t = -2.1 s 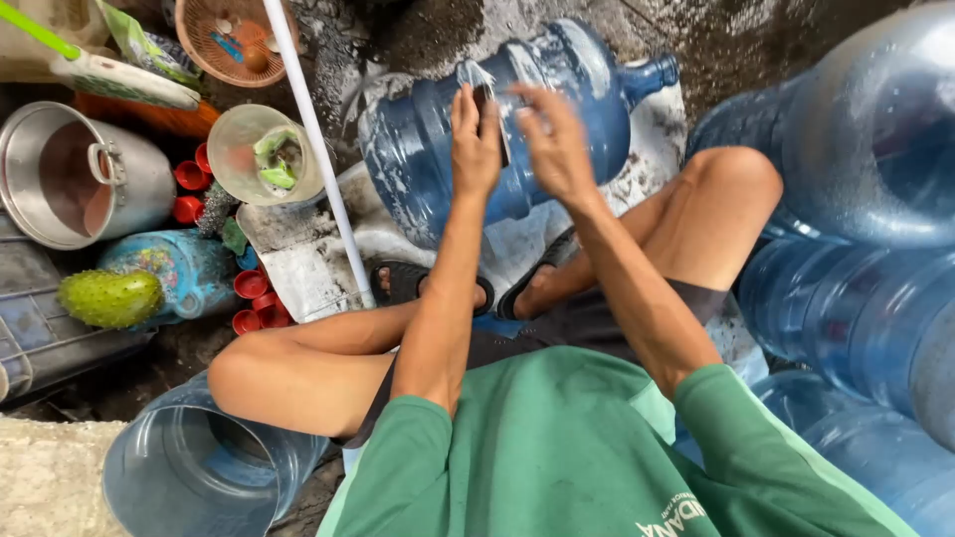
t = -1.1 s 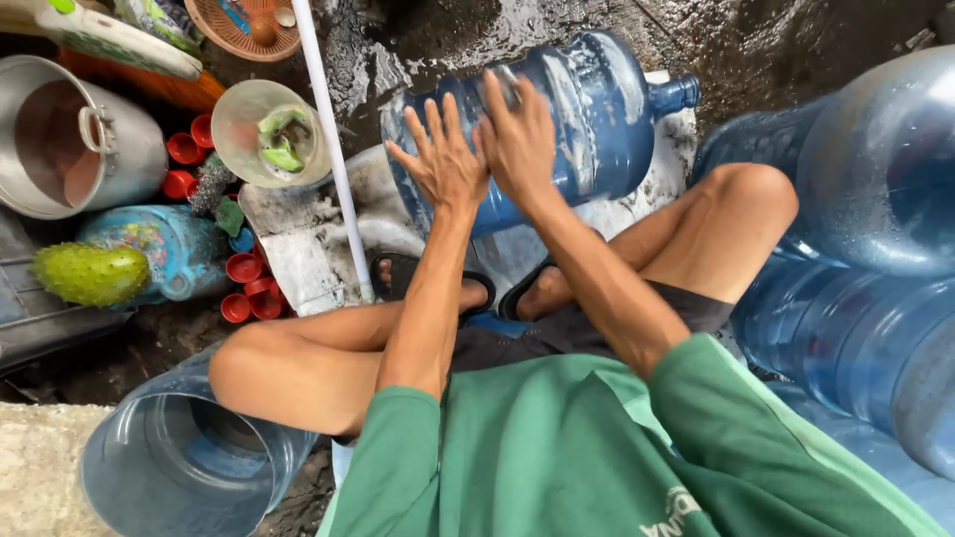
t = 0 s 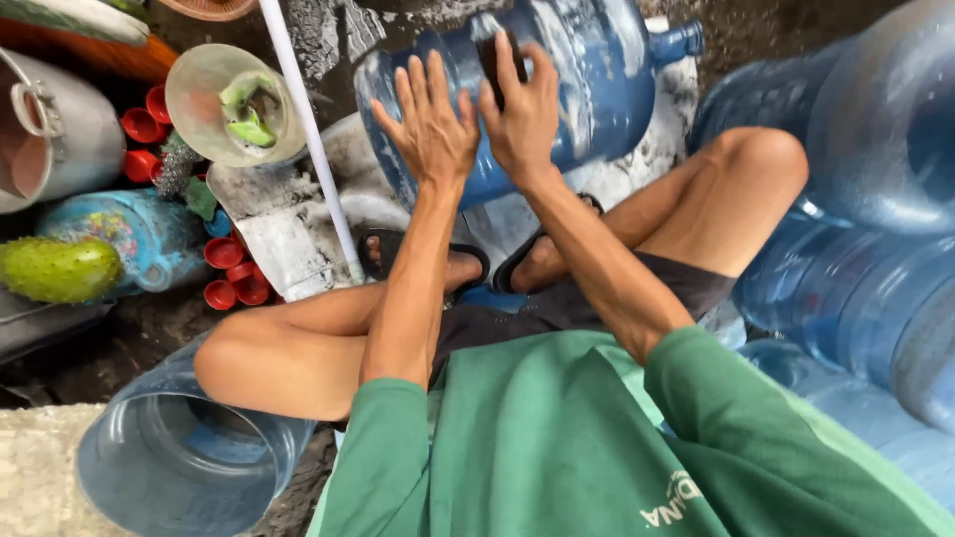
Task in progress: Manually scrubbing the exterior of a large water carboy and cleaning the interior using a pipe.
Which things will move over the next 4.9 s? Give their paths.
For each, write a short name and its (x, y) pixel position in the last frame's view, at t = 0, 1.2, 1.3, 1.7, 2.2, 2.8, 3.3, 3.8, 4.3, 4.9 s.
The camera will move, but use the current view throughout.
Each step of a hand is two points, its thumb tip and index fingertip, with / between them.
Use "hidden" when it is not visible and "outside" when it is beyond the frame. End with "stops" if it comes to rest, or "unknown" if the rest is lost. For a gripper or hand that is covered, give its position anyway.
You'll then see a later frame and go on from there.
large blue water carboy: (510, 92) (524, 96) (519, 86) (517, 92) (513, 106) (475, 112) (480, 111) (485, 112) (489, 127) (479, 112)
small black scrub brush: (498, 63) (526, 96) (574, 127) (568, 29) (660, 44) (622, 105) (490, 119) (476, 111) (512, 132) (515, 129)
left hand: (463, 90)/(431, 53) (464, 81)/(432, 42) (463, 78)/(428, 39) (463, 87)/(432, 49) (422, 125)/(371, 142) (405, 186)/(361, 176) (468, 142)/(443, 104) (448, 147)/(427, 104) (455, 174)/(442, 123) (455, 135)/(434, 85)
right hand: (487, 78)/(504, 39) (510, 111)/(533, 69) (559, 146)/(589, 99) (545, 43)/outside (668, 16)/(649, 34) (612, 100)/(618, 97) (477, 138)/(498, 84) (461, 118)/(478, 73) (499, 144)/(513, 105) (499, 145)/(514, 102)

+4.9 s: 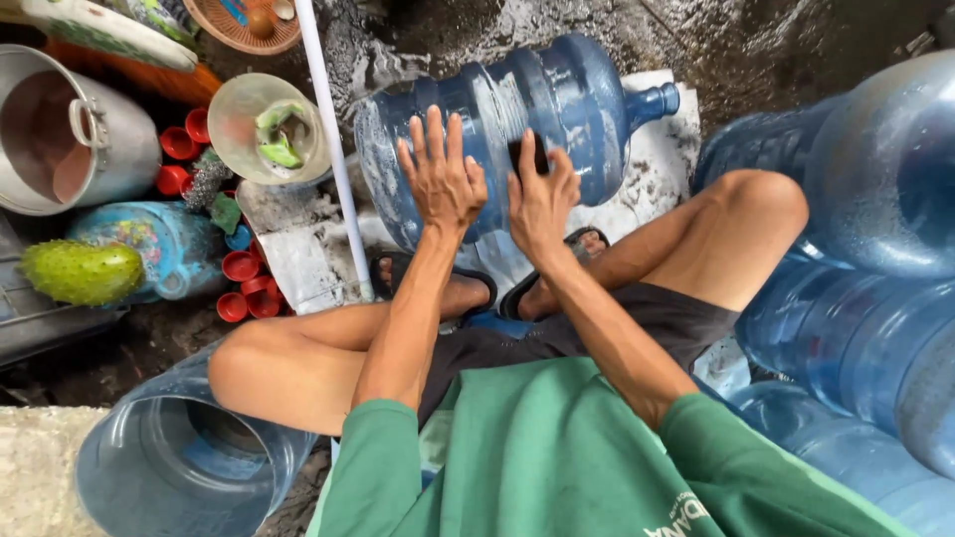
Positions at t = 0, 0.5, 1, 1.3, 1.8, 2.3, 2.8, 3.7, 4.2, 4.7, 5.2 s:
small black scrub brush: (528, 158) (562, 180) (541, 71) (550, 114) (544, 155) (616, 125) (625, 137) (493, 102) (453, 119) (469, 158) (427, 187)
left hand: (471, 162)/(454, 115) (466, 146)/(450, 102) (466, 150)/(449, 106) (469, 156)/(452, 113) (470, 148)/(452, 105) (466, 147)/(452, 107) (465, 137)/(451, 96) (406, 134)/(401, 105) (482, 114)/(464, 70) (499, 162)/(482, 116) (460, 197)/(438, 157)
right hand: (513, 173)/(529, 134) (547, 194)/(569, 160) (531, 74)/(540, 44) (534, 119)/(546, 92) (533, 166)/(542, 132) (600, 136)/(620, 100) (610, 144)/(639, 114) (485, 106)/(506, 69) (504, 219)/(522, 123) (526, 193)/(501, 95) (525, 196)/(504, 79)

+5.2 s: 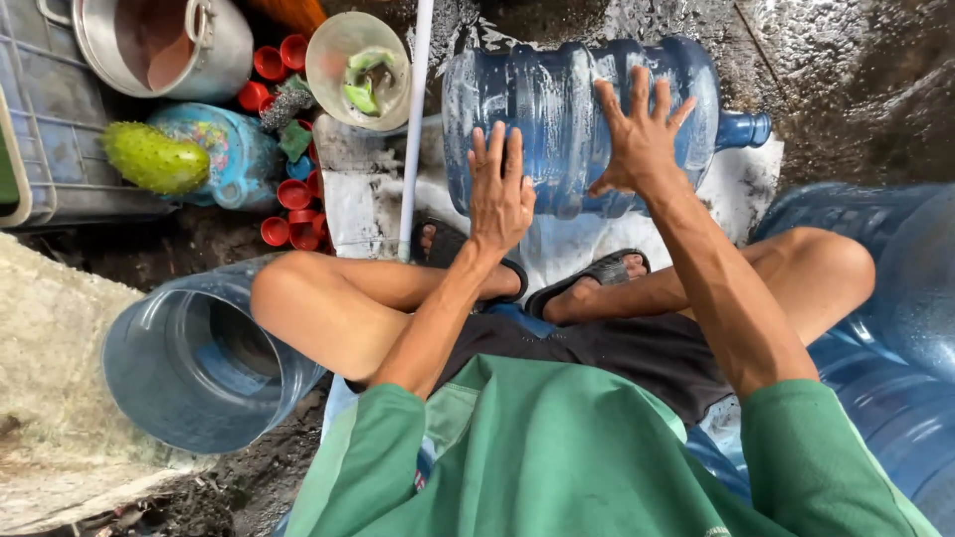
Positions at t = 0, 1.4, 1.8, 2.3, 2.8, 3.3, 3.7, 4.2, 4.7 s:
large blue water carboy: (585, 128) (589, 107) (585, 124) (586, 127) (579, 133) (570, 136) (580, 135) (658, 121) (633, 124)
small black scrub brush: (497, 161) (529, 67) (528, 71) (527, 75) (549, 66) (445, 124) (422, 156) (526, 145) (601, 126)
left hand: (524, 180)/(517, 134) (551, 104)/(552, 45) unknown
right hand: (587, 197)/(602, 76) (589, 194)/(596, 77) (588, 197)/(595, 83) (588, 199)/(597, 86) (576, 218)/(594, 107) (725, 115)/(725, 140) (756, 110)/(742, 108) (796, 53)/(803, 17) (700, 11)/(709, 4)

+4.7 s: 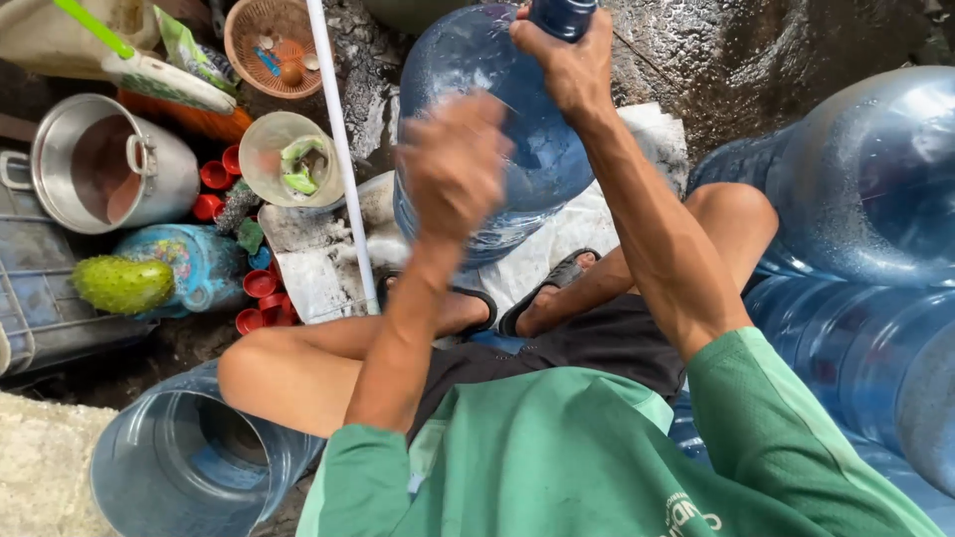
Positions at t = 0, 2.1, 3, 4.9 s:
small black scrub brush: (466, 134) (482, 143) (413, 117) (506, 120)
left hand: (488, 123)/(479, 94) (482, 208)/(472, 117) (435, 118)/(403, 80) (520, 134)/(524, 106)
right hand: (514, 23)/(519, 17) outside unknown

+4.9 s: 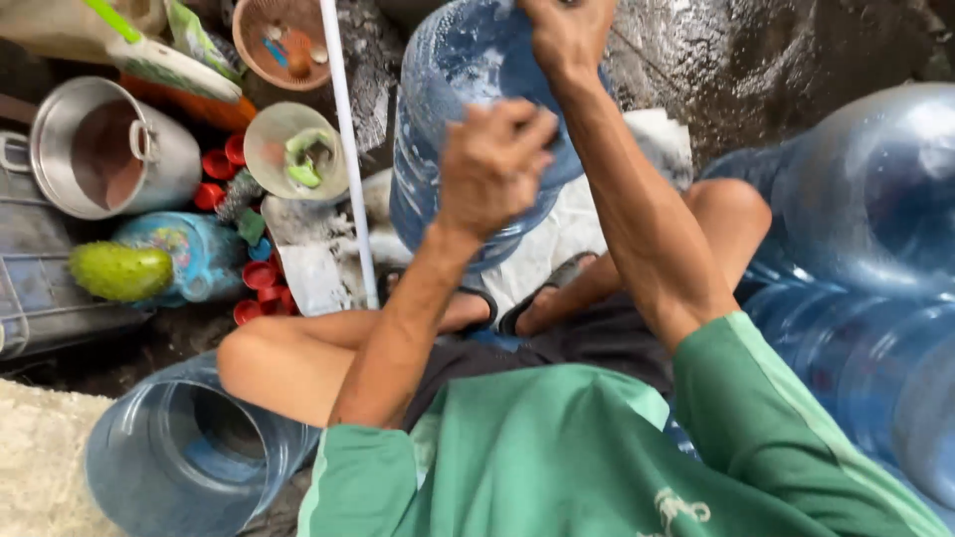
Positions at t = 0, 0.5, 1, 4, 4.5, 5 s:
large blue water carboy: hidden hidden (495, 125) hidden (522, 131) (528, 126)
small black scrub brush: (530, 134) (508, 135) (484, 136) (492, 147) (408, 102) (453, 102)
left hand: (543, 149)/(549, 122) (460, 61)/(468, 44) (460, 151)/(473, 124) (516, 160)/(479, 128) (415, 98)/(387, 83) (481, 108)/(441, 66)

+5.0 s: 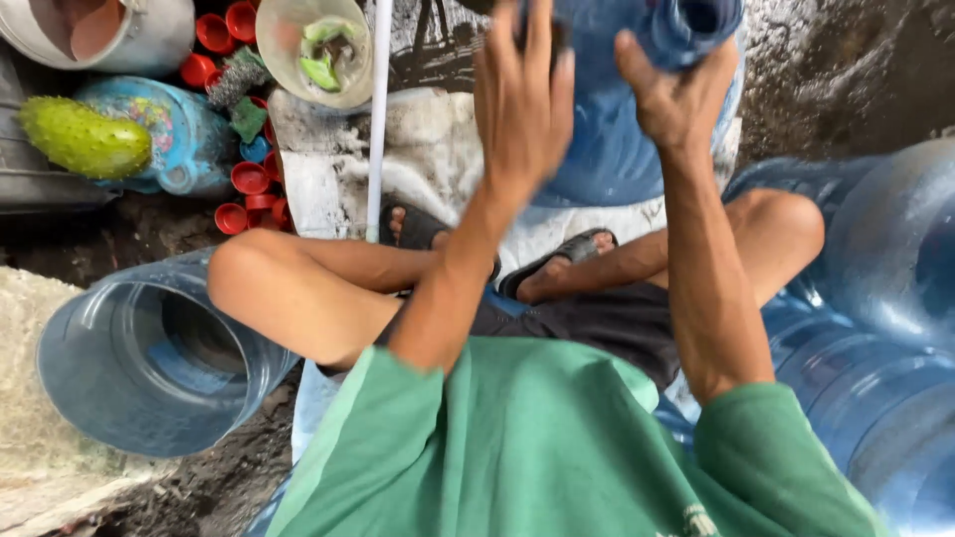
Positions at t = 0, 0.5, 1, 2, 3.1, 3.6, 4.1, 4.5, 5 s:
large blue water carboy: (627, 90) (630, 89) (626, 87) (630, 80) (599, 84) stops
small black scrub brush: (540, 36) (542, 81) (518, 49) hidden (544, 117) (515, 128) (505, 104) (489, 132) (489, 65)
left hand: (569, 52)/outside (566, 78)/(543, 26) (541, 91)/(517, 36) unknown
right hand: (621, 33)/(646, 15) (627, 59)/(655, 27) (627, 53)/(656, 14) (626, 54)/(659, 13) (629, 49)/(652, 13) (628, 48)/(654, 14) (628, 51)/(656, 16) (623, 46)/(675, 20) (626, 52)/(665, 11)

